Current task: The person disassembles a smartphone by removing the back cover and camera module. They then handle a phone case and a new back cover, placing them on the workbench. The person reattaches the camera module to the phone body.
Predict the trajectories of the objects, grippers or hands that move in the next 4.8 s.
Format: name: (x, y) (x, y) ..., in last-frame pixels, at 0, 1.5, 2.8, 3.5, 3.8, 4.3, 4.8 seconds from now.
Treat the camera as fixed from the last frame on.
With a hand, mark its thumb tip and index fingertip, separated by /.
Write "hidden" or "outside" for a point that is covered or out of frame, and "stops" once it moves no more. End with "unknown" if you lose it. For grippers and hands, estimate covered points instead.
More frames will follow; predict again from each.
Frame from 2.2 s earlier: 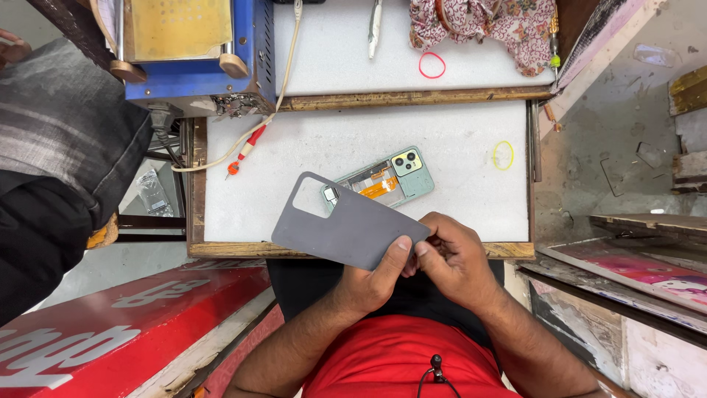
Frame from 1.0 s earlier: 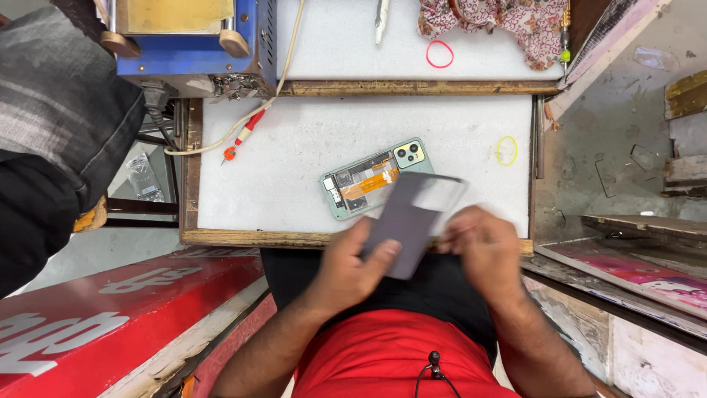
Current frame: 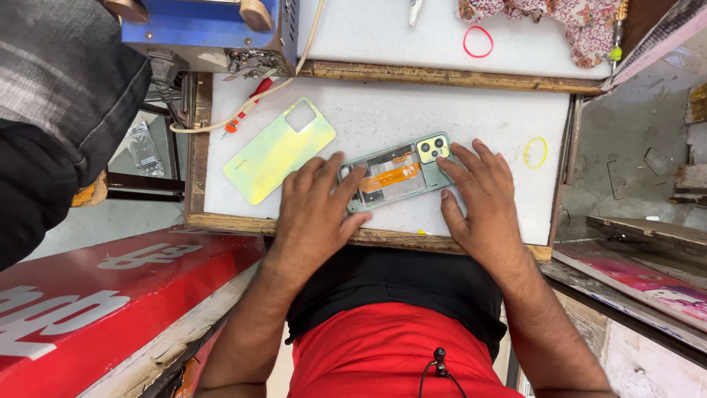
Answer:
yellow-green phone back cover with grey inside: (278, 150) (367, 171) (282, 149) stops
green smartphone body with exposed internals: (395, 172) (412, 172) (400, 184) stops
left hand: (367, 218)/(356, 168) (365, 201)/(364, 158) (246, 89)/(226, 74) (402, 173)/(400, 158) (395, 171)/(391, 161) (405, 173)/(401, 165) (402, 170)/(397, 163)
right hand: (446, 197)/(440, 160) (461, 176)/(459, 145) (414, 220)/(434, 159) stops

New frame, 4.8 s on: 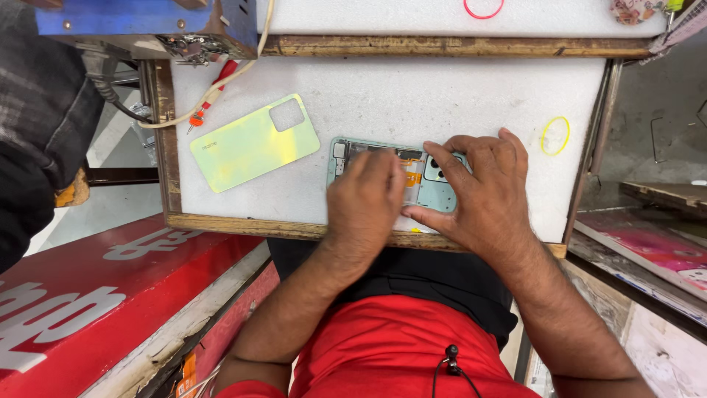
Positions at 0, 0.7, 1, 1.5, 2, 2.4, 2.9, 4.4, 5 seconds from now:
left hand: (394, 161)/(388, 154) (373, 156)/(371, 157) (370, 157)/(367, 151) (383, 153)/(379, 158) (374, 150)/(370, 155) (380, 152)/(377, 155) (366, 151)/(360, 149) (378, 150)/(373, 150) (389, 153)/(383, 155)

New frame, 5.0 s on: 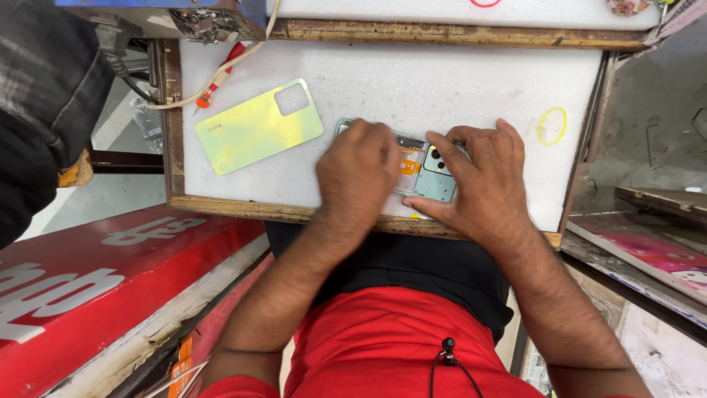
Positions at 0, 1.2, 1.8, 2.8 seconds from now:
yellow-green phone back cover with grey inside: (260, 126) (260, 126) (268, 123) (401, 155)
left hand: (391, 140)/(385, 142) (212, 57)/(199, 48) (276, 159)/(253, 110) (385, 192)/(401, 149)
right hand: (408, 206)/(430, 136) (398, 180)/(398, 171) (452, 190)/(465, 144) (488, 178)/(501, 144)

